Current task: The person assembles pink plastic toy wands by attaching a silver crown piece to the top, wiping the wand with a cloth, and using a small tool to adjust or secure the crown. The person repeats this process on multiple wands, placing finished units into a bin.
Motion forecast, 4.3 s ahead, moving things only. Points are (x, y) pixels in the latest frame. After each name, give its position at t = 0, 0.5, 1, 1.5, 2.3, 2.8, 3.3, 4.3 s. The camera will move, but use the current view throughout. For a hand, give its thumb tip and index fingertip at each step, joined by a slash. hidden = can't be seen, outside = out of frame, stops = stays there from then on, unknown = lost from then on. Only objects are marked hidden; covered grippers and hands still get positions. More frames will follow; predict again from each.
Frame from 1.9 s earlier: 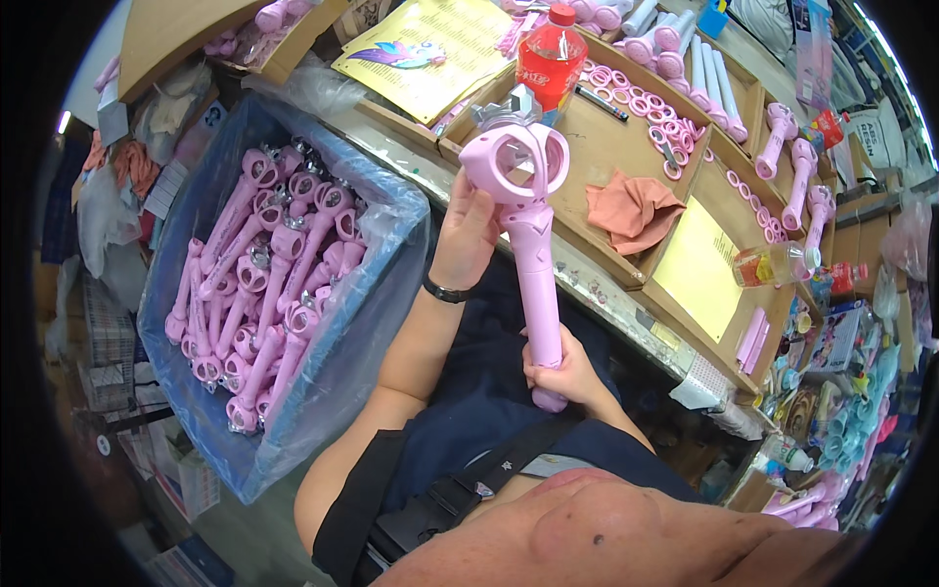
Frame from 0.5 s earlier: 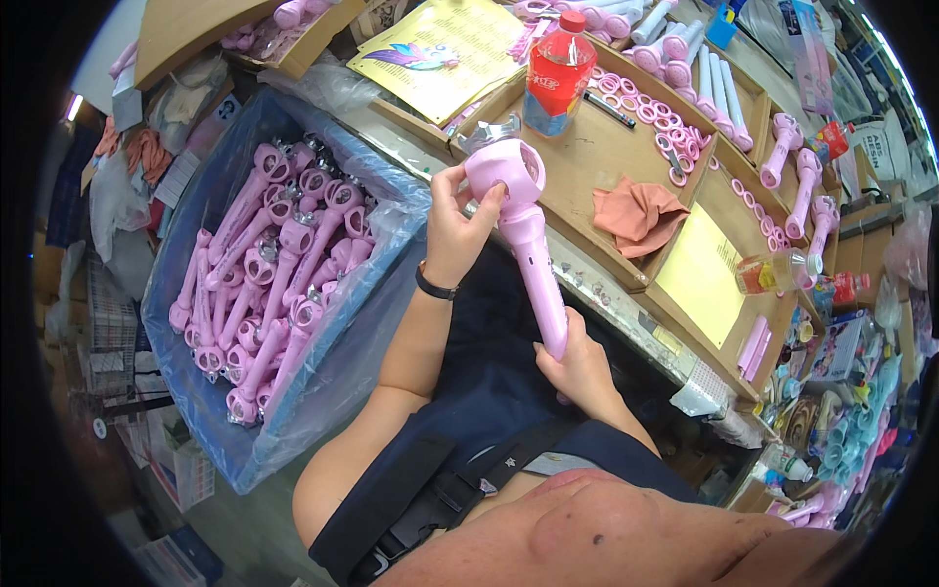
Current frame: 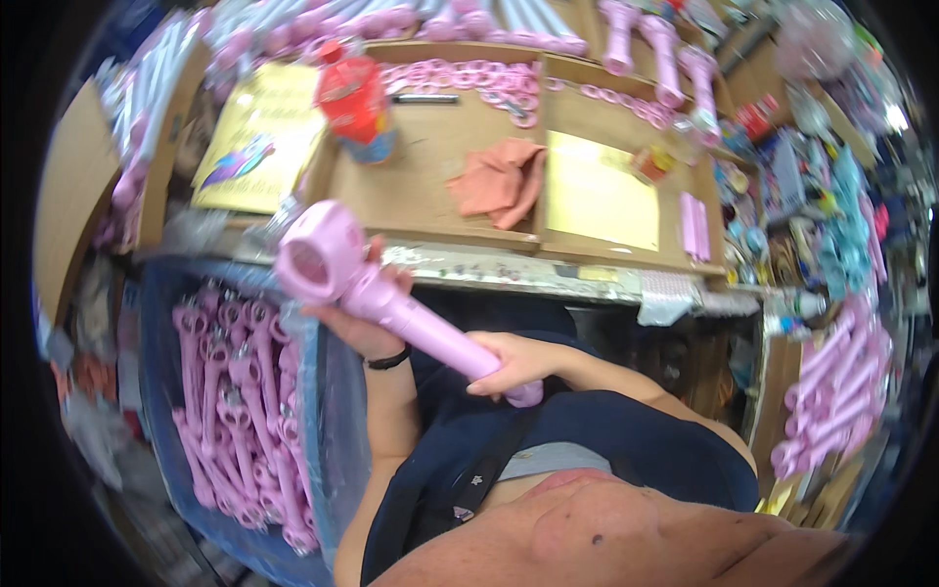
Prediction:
pink toy wand with silver crown: (393, 308) (340, 306) (363, 290) (398, 278) (387, 270) (389, 266) (389, 269) (391, 288)
small thin hand tool: hidden hidden hidden (435, 245) (437, 244) (453, 245) (456, 251) (463, 263)
left hand: (299, 313)/(344, 234) (266, 303)/(301, 241) (299, 267)/(334, 222) (353, 240)/(388, 228) (390, 250)/(369, 234) (413, 260)/(373, 237) (415, 271)/(365, 242) (394, 280)/(360, 253)
right hand: (471, 389)/(457, 363) (591, 232)/(602, 244) (633, 257)/(625, 247) (470, 259)/(467, 241) (454, 250)/(453, 236) (464, 243)/(461, 242) (461, 257)/(461, 256) (446, 277)/(451, 269)

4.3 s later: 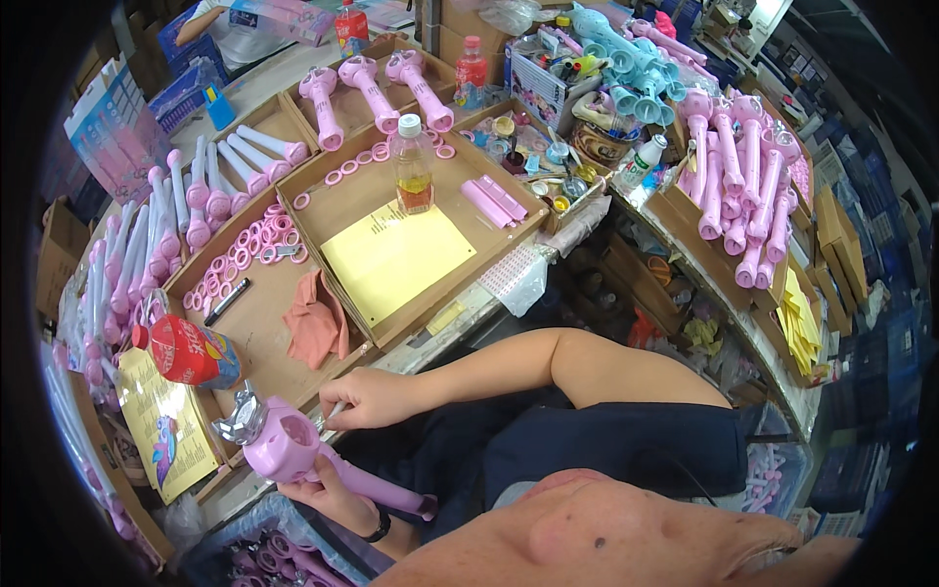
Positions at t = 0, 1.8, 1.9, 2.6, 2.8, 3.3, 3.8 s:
small thin hand tool: (336, 409) (337, 426) (338, 426) (343, 430) (352, 415) (341, 435) (351, 419)
right hand: (333, 430)/(334, 420) (336, 441)/(339, 429) (338, 443)/(339, 430) (346, 443)/(343, 431) (344, 438)/(343, 427) (347, 446)/(345, 430) (347, 434)/(345, 427)

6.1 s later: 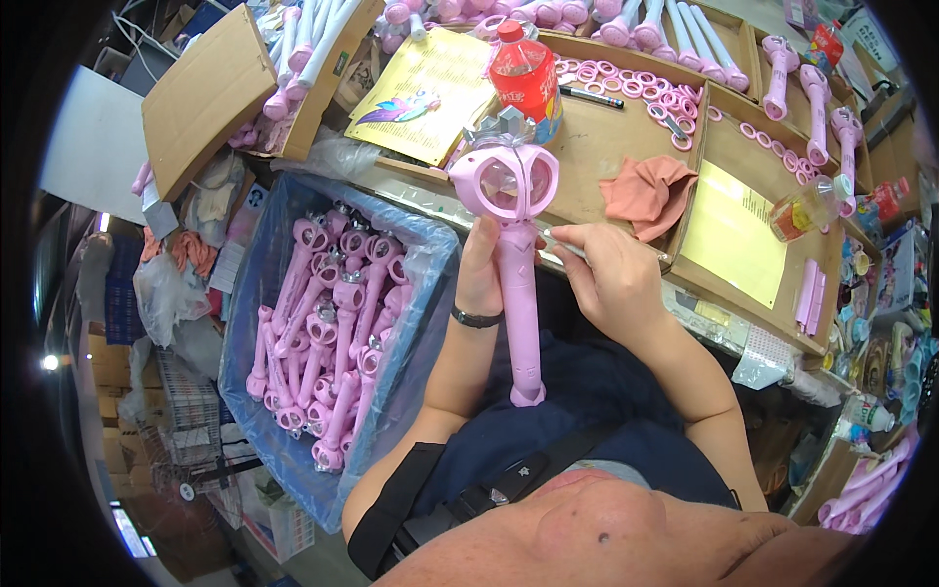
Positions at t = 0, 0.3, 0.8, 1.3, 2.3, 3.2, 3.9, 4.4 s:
pink toy wand with silver crown: (515, 249) (513, 249) (509, 244) (516, 253) (536, 272) (563, 303) (487, 261) (458, 278)
small thin hand tool: (558, 241) (559, 233) (572, 239) (574, 255) (582, 286) hidden hidden hidden
left hand: (478, 215)/(514, 204) (492, 222)/(501, 202) (513, 233)/(490, 212) (534, 259)/(495, 223) (557, 296)/(516, 242) (558, 336)/(543, 271) (430, 233)/(494, 213) (416, 253)/(469, 222)
right hand: (562, 253)/(565, 234) (559, 245)/(568, 227) (568, 243)/(569, 230) (580, 256)/(578, 261) (580, 290)/(588, 292) (586, 328)/(609, 358) (731, 255)/(736, 251) (737, 194)/(748, 184)

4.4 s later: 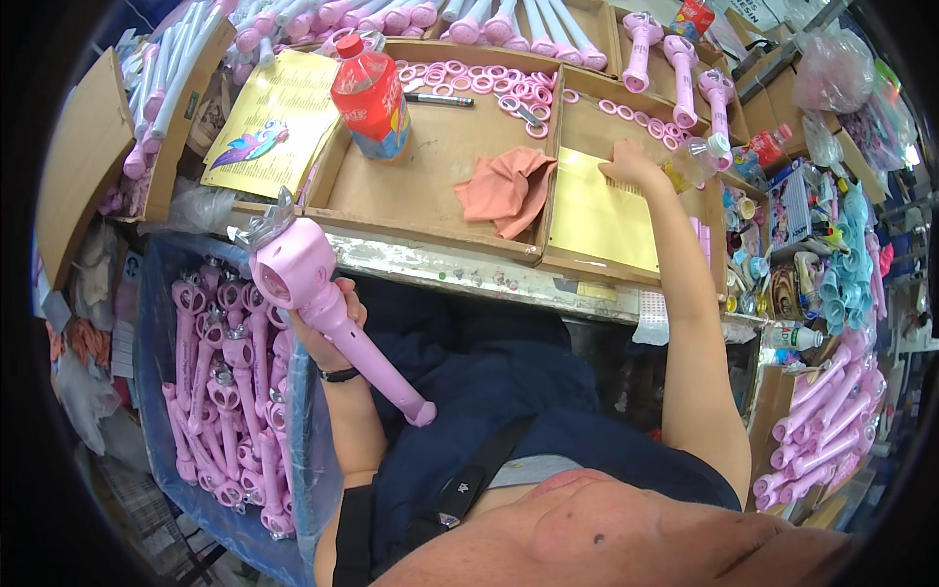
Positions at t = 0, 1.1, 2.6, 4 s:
pink toy wand with silver crown: (332, 316) (351, 310) (370, 318) (327, 330)
clear bottle of yellow liquid: (694, 163) (694, 163) (654, 136) (589, 136)
left hand: (285, 300)/(331, 255) (303, 296)/(354, 274) (321, 300)/(365, 278) (252, 337)/(287, 270)
right hand: (603, 169)/(613, 157) (593, 228)/(599, 184) (634, 152)/(674, 113) (629, 174)/(626, 160)

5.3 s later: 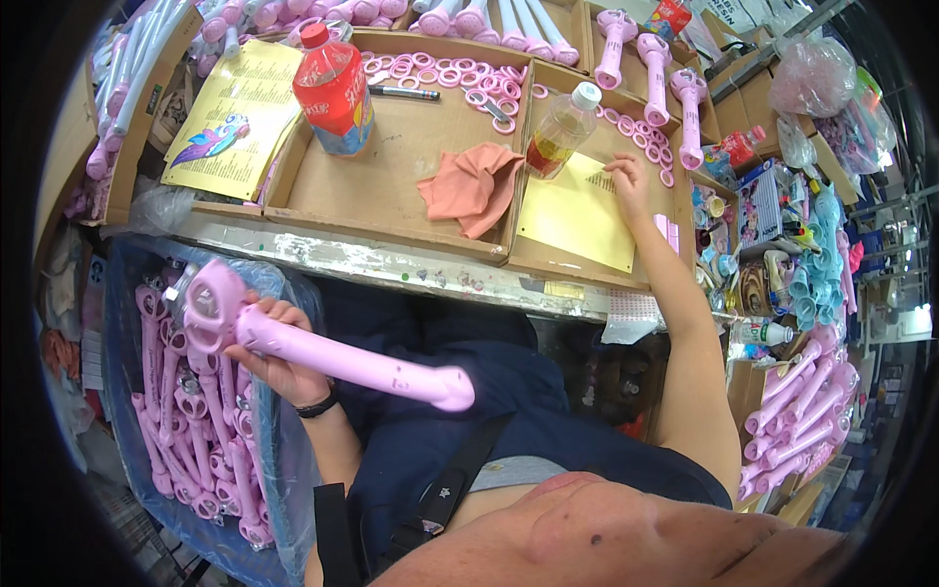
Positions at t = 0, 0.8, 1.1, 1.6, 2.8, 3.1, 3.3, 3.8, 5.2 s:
pink toy wand with silver crown: (298, 346) (310, 312) (305, 339) hidden (305, 343) (274, 321) (276, 208) (285, 235) (232, 364)
purple and blue wing piece: (211, 141) (211, 141) (211, 141) (211, 141) (211, 141) (211, 141) (211, 141) (211, 141) (245, 134)
small clear text sticker: (603, 173) (496, 224) (397, 275) (391, 279) (378, 289) (372, 317) (351, 266) (349, 308) hidden
left hand: (229, 358)/(247, 287) (265, 355)/(273, 290) (285, 399)/(259, 319) unknown
right hand: (617, 171)/(609, 169) (514, 237)/(514, 230) (420, 269)/(422, 258) (414, 271)/(414, 260) (418, 264)/(459, 194) (448, 307)/(426, 262) (393, 294)/(393, 253) (379, 381)/(369, 346) (255, 123)/(265, 104)

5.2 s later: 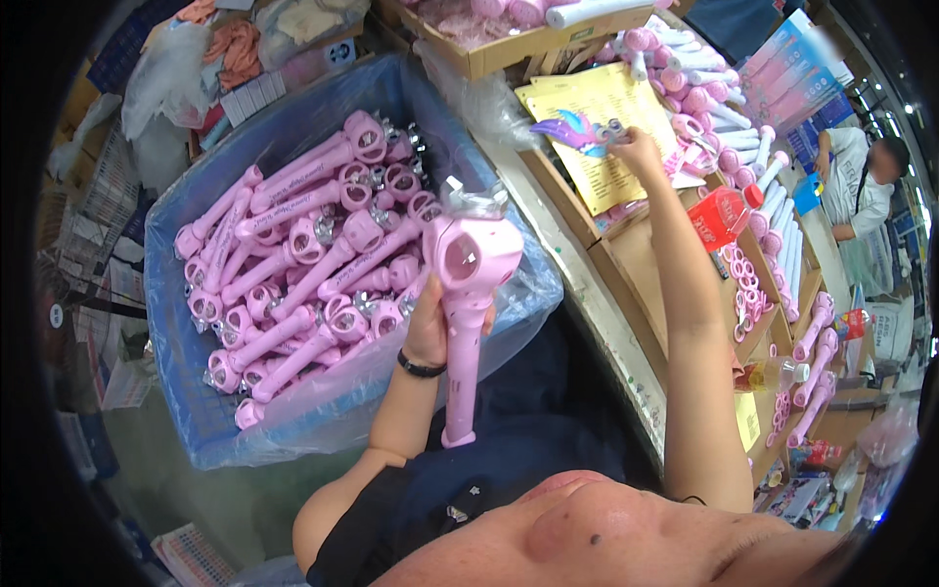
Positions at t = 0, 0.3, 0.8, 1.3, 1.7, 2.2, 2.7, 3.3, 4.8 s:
pink toy wand with silver crown: (468, 308) (502, 308) (624, 373) (618, 383) (530, 344) (542, 324) (852, 381) (832, 332) (840, 366)
purple and blue wing piece: (578, 134) (639, 160) (725, 370) (699, 338) (668, 295) (619, 150) stops
orange cloth: (714, 365) (714, 365) (714, 365) (714, 365) (714, 365) (714, 365) (714, 365) (714, 365) (737, 348)
left hand: (426, 271)/(486, 272) (457, 259)/(518, 259) (612, 344)/(605, 292) (603, 339)/(608, 305) (503, 285)/(522, 272) (500, 256)/(508, 237) (599, 458)/(627, 444) (515, 443)/(522, 416) (479, 404)/(447, 340)
right hand: (607, 145)/(621, 140) (625, 212)/(627, 218) (656, 350)/(633, 358) (645, 347)/(617, 356) (627, 332)/(617, 356) (574, 357)/(575, 319) (790, 409)/(791, 405) (808, 334)/(811, 340) (768, 341)/(759, 339)

